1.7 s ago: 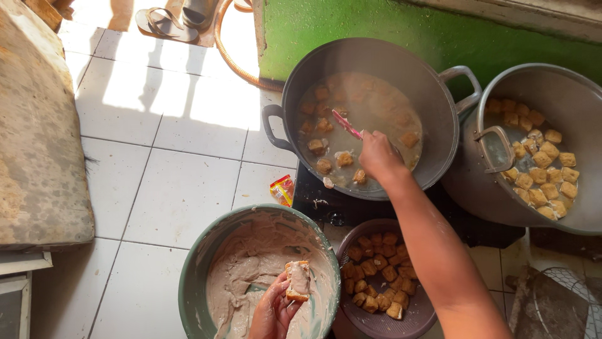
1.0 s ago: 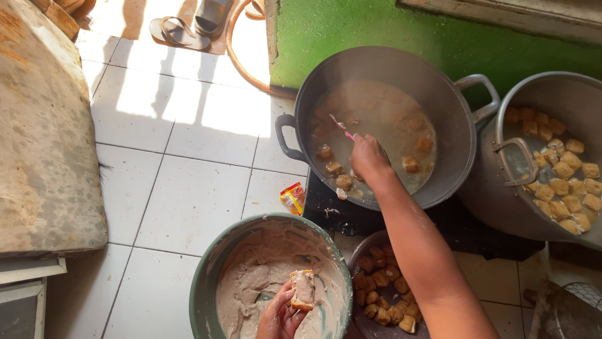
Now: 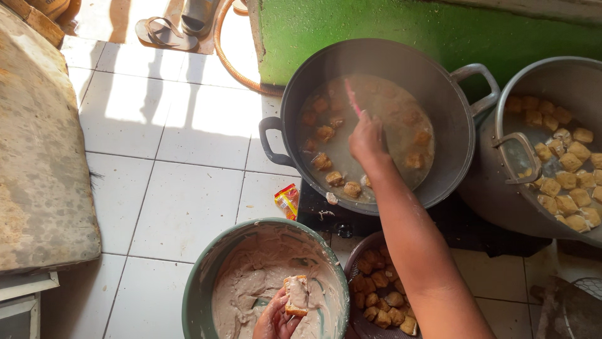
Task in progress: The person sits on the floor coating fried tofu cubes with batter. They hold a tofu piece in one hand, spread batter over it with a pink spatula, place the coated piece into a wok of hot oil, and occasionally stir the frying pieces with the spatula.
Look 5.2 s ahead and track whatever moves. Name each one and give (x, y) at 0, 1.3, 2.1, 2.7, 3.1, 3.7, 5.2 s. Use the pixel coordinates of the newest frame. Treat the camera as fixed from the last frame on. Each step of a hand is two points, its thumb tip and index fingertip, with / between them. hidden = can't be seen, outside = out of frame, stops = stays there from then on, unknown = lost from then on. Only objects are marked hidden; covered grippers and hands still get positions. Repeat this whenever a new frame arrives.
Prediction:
pink spatula: (357, 106) (355, 335) outside (493, 327) (475, 293) (402, 283) (308, 338)
fried tofu cube: (296, 295) outside outside (334, 194) hidden hidden hidden
left hand: (283, 297)/(290, 285) outside/(352, 338) outside (342, 203)/(330, 184) (354, 277)/(341, 238) outside (257, 329)/(263, 315)
right hand: (359, 127)/(363, 113) outside outside outside/(466, 337) (453, 282)/(449, 283) (385, 290)/(398, 284) outside/(323, 333)

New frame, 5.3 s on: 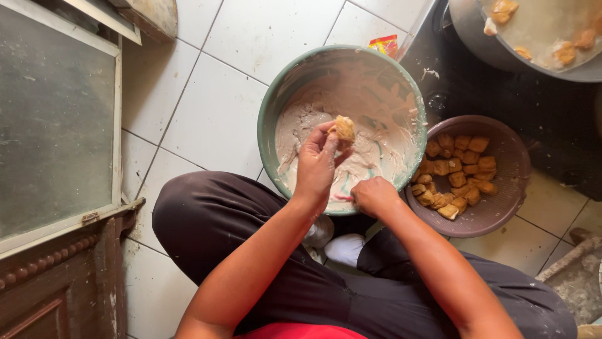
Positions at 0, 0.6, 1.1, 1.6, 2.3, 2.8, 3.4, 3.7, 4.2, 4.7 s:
pink spatula: (346, 198) (397, 149) (410, 151) (425, 148) (406, 156) (416, 163) (371, 161) (375, 168) (372, 148) (372, 148)
fried tofu cube: (343, 130) (372, 166) (390, 177) (397, 178) (384, 145) (377, 144) (348, 134) (379, 170) (514, 201) outside
left hand: (335, 133)/(343, 124) (368, 167)/(366, 155) (388, 178)/(385, 168) (379, 174)/(390, 170) (360, 148)/(379, 128) (383, 164)/(379, 137) (362, 144)/(350, 107) (385, 177)/(380, 160) (377, 173)/(384, 156) (377, 177)/(383, 162)
right hand: (359, 200)/(363, 199) (380, 184)/(388, 174) (388, 182)/(401, 177) (408, 179)/(414, 172) (421, 180)/(415, 172) (423, 186)/(435, 175) (391, 185)/(388, 183) (369, 189)/(386, 159) (544, 185)/(516, 179) outside

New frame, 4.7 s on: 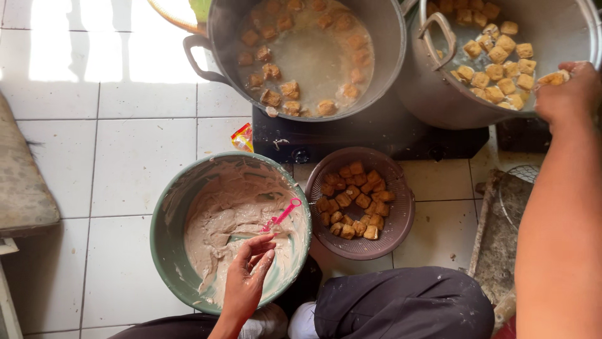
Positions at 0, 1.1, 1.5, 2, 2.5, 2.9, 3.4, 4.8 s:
pink spatula: (276, 221) (276, 221) (276, 221) (276, 221) (276, 221) (276, 221) (269, 220) (252, 235)
fried tofu cube: hidden hidden hidden hidden hidden (325, 215) (174, 244) (179, 233)
left hand: (271, 254)/(272, 238) (269, 255)/(269, 240) (272, 257)/(272, 242) (273, 257)/(272, 243) (284, 262)/(285, 247) (284, 257)/(275, 233) (174, 248)/(171, 235) (168, 234)/(173, 232)
right hand: (537, 86)/(568, 62) (430, 156)/(431, 161) (440, 156)/(442, 152) (439, 157)/(446, 167) (368, 239)/(371, 223) (326, 216)/(332, 208) (261, 226)/(256, 207) (259, 244)/(253, 260)

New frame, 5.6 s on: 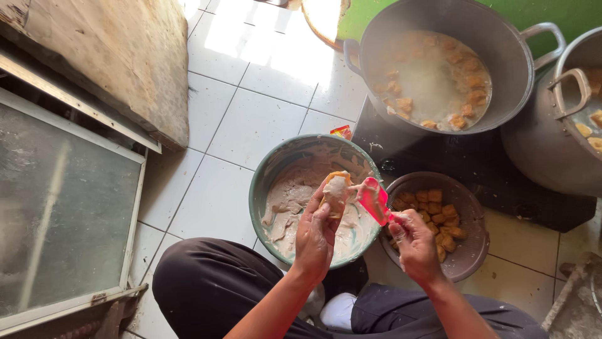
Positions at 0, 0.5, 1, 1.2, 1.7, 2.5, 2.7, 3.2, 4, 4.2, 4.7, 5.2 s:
pink spatula: (385, 214) (366, 226) (369, 217) (452, 210) (524, 227) (472, 209) (423, 197) (344, 202) (302, 194) (313, 182) (351, 211) (365, 216)
fried tofu cube: (337, 186) (340, 206) (336, 189) (350, 183) hidden hidden hidden hidden hidden hidden hidden hidden
fried tofu cube: hidden hidden hidden hidden hidden (437, 205) (379, 198) (268, 201) (266, 204) (270, 201) (321, 206) (328, 206)
left hand: (328, 209)/(332, 180) (350, 225)/(334, 196) (351, 205)/(337, 173) (358, 196)/(353, 164) (434, 118)/(414, 76) (322, 212)/(325, 195) (328, 213)/(331, 196) (266, 199)/(267, 201) (256, 204)/(262, 204) (263, 201)/(266, 206) (320, 213)/(319, 198) (321, 231)/(321, 195)
right hand: (391, 224)/(387, 221) (373, 242)/(360, 243) (384, 234)/(363, 241) (464, 236)/(439, 232) (503, 223)/(505, 239) (441, 198)/(449, 201) (386, 202)/(393, 198) (341, 209)/(336, 210) (303, 198)/(299, 196) (321, 191)/(314, 192) (358, 229)/(345, 226) (374, 227)/(367, 221)

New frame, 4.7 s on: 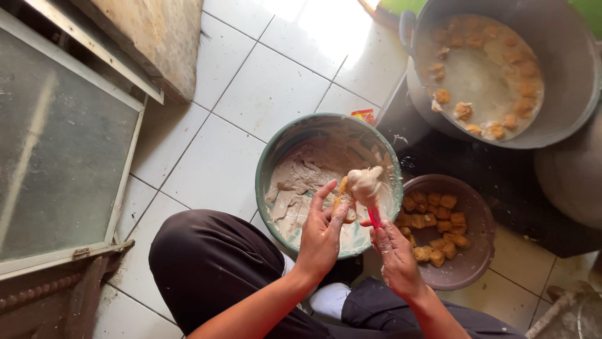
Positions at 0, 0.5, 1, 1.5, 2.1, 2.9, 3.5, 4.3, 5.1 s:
pink spatula: (373, 207) (393, 219) (380, 223) (350, 222) (357, 236) (357, 236) (357, 236) (315, 199) (343, 176)
fried tofu cube: (344, 198) (356, 202) (352, 206) (361, 172) hidden hidden hidden hidden hidden
fried tofu cube: hidden hidden hidden hidden hidden (421, 230) (364, 206) (290, 168) (290, 167)
left hand: (342, 206)/(342, 189) (346, 229)/(349, 188) (358, 223)/(352, 193) (368, 188)/(366, 162) (455, 118)/(461, 83) (357, 224)/(363, 205) (354, 212)/(357, 197) (294, 165)/(290, 167) (296, 167)/(296, 161)
right hand: (378, 229)/(363, 222) (400, 232)/(393, 224) (392, 242)/(383, 235) (354, 231)/(355, 227) (408, 210)/(406, 210) (424, 224)/(429, 224) (380, 207)/(376, 200) (318, 202)/(316, 207) (355, 192)/(349, 194)

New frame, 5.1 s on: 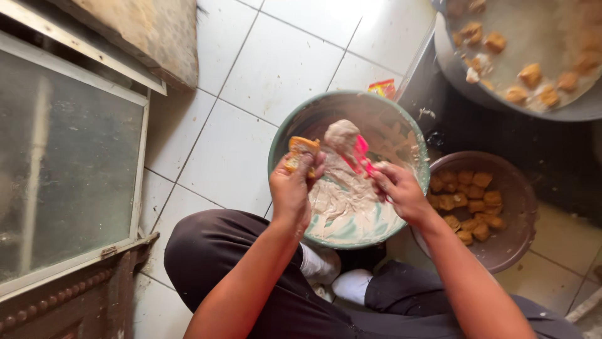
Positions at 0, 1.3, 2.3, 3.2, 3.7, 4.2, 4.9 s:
pink spatula: (361, 160) (436, 200) (546, 188) (489, 203) (477, 184) (390, 166) (353, 158)
fried tofu cube: (302, 155) (393, 183) (401, 159) hidden hidden hidden hidden
fried tofu cube: hidden hidden hidden hidden (450, 179) (349, 188) (308, 166)
left hand: (308, 155)/(308, 148) (383, 220)/(389, 169) (416, 169)/(403, 153) (343, 200)/(346, 172) (348, 182)/(353, 166) (342, 184)/(354, 171) (302, 163)/(305, 157)
right hand: (375, 175)/(369, 178) (442, 217)/(439, 202) (535, 210)/(502, 196) (453, 198)/(456, 196) (453, 173)/(456, 177) (356, 188)/(354, 184) (350, 152)/(347, 149)

